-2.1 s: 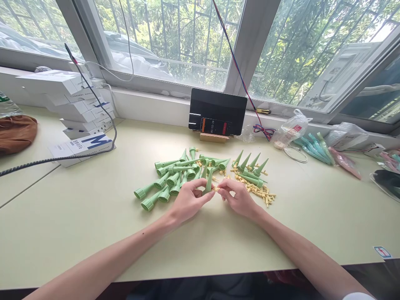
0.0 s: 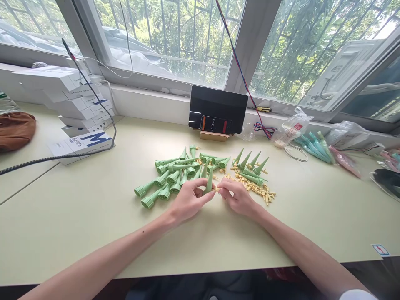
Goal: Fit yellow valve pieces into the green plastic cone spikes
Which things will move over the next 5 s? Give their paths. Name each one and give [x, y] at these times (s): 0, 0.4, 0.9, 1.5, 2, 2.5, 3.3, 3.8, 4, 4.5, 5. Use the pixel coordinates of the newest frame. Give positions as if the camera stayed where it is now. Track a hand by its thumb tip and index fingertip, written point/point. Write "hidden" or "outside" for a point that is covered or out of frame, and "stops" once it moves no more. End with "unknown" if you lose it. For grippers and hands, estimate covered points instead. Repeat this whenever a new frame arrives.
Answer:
right hand: [220, 188]/[222, 198] [220, 188]/[226, 200] [218, 189]/[216, 188] [219, 189]/[220, 192] [221, 189]/[221, 197] [221, 189]/[225, 200] [219, 189]/[218, 190] stops

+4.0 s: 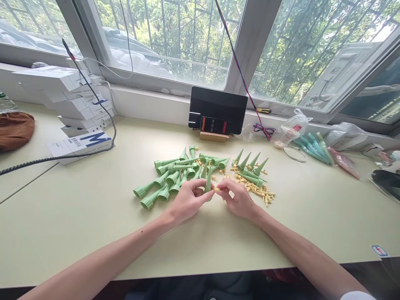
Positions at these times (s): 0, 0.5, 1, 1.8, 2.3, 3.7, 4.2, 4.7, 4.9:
green plastic cone spike: [208, 182] [208, 182] [208, 180] [209, 184] [209, 196] [231, 161] [229, 163] [230, 164] [233, 160]
left hand: [216, 191]/[215, 193] [217, 192]/[216, 194] [216, 190]/[216, 187] [215, 193]/[217, 186] [213, 202]/[213, 203] [213, 198]/[214, 203] [214, 199]/[215, 204] stops
right hand: [219, 190]/[219, 194] [219, 190]/[219, 194] [219, 190]/[218, 192] [217, 193]/[217, 192] [216, 193]/[214, 192] [235, 157]/[232, 157] [233, 158]/[232, 161] [234, 157]/[234, 161] [236, 156]/[236, 153]

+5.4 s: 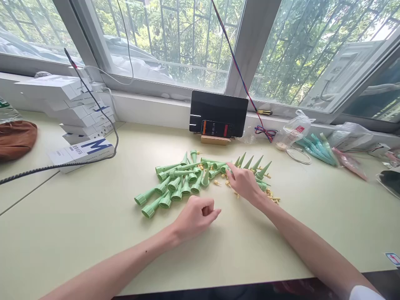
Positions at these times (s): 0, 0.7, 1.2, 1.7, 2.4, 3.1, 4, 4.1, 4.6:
green plastic cone spike: [224, 169] [224, 169] [224, 169] [225, 170] [212, 186] [213, 189] [211, 192] [211, 192] [209, 187]
left hand: [218, 209]/[205, 217] [218, 209]/[209, 217] [218, 210]/[210, 218] [217, 206]/[211, 215] [220, 197]/[218, 193] [218, 200]/[216, 196] [213, 196]/[211, 196] [212, 197]/[210, 198] [210, 195]/[204, 200]
right hand: [228, 171]/[227, 164] [227, 174]/[227, 169] [225, 176]/[227, 173] [226, 178]/[227, 175] [219, 203]/[216, 204] [221, 197]/[215, 197] [225, 180]/[223, 184] [227, 178]/[225, 182] [238, 173]/[237, 179]

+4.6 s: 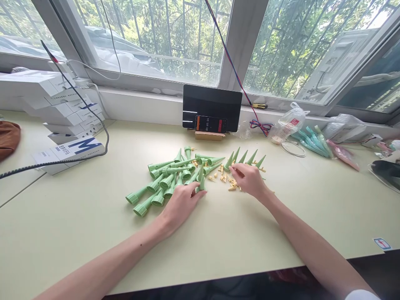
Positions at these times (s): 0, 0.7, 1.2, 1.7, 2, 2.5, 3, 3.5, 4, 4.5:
small yellow valve piece: hidden hidden hidden [222, 177] [223, 178] [220, 179] [209, 193] [208, 194] [222, 177] [221, 177]
left hand: [205, 191]/[199, 197] [210, 198]/[204, 205] [214, 209]/[204, 221] [214, 210]/[205, 222] [214, 210]/[204, 222] [207, 194]/[203, 203] [203, 190]/[201, 200] [205, 192]/[199, 205] [200, 185]/[196, 180] [203, 194]/[203, 186]
right hand: [232, 169]/[232, 174] [230, 173]/[229, 179] [229, 177]/[229, 183] [227, 179]/[228, 182] [226, 179]/[229, 182] [222, 180]/[221, 182] [213, 197]/[210, 197] [214, 199]/[208, 200] [223, 180]/[220, 182] [223, 179]/[220, 184]

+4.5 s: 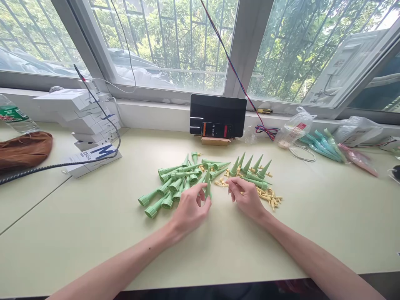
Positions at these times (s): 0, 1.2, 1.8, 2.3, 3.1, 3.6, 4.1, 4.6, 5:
small yellow valve piece: [227, 181] [227, 181] [229, 179] [227, 182] [221, 189] [220, 191] [220, 192] [221, 195] [222, 196]
left hand: [210, 197]/[210, 189] [213, 198]/[215, 201] [215, 187]/[214, 188] [214, 186]/[214, 187] [216, 189]/[215, 193] [216, 192]/[214, 197] [219, 193]/[214, 197] [218, 197]/[216, 202] [218, 197]/[220, 196]
right hand: [229, 183]/[226, 187] [229, 182]/[226, 186] [231, 181]/[229, 186] [231, 184]/[227, 188] [226, 191]/[220, 190] [225, 191]/[222, 193] [224, 191]/[224, 197] [225, 190]/[231, 205] [225, 189]/[233, 204]

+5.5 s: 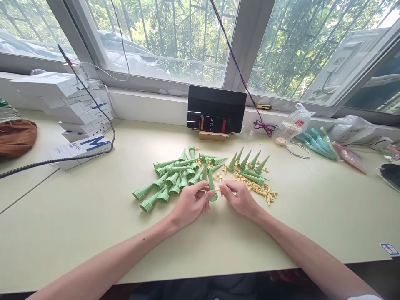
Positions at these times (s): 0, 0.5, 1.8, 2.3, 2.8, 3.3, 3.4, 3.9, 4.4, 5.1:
left hand: [217, 192]/[214, 196] [216, 190]/[211, 197] [216, 193]/[211, 198] [215, 194]/[219, 192] [213, 193]/[221, 188] [212, 192]/[217, 187] [213, 193]/[216, 188] [216, 195]/[214, 199] [216, 193]/[214, 201] [212, 195]/[218, 196]

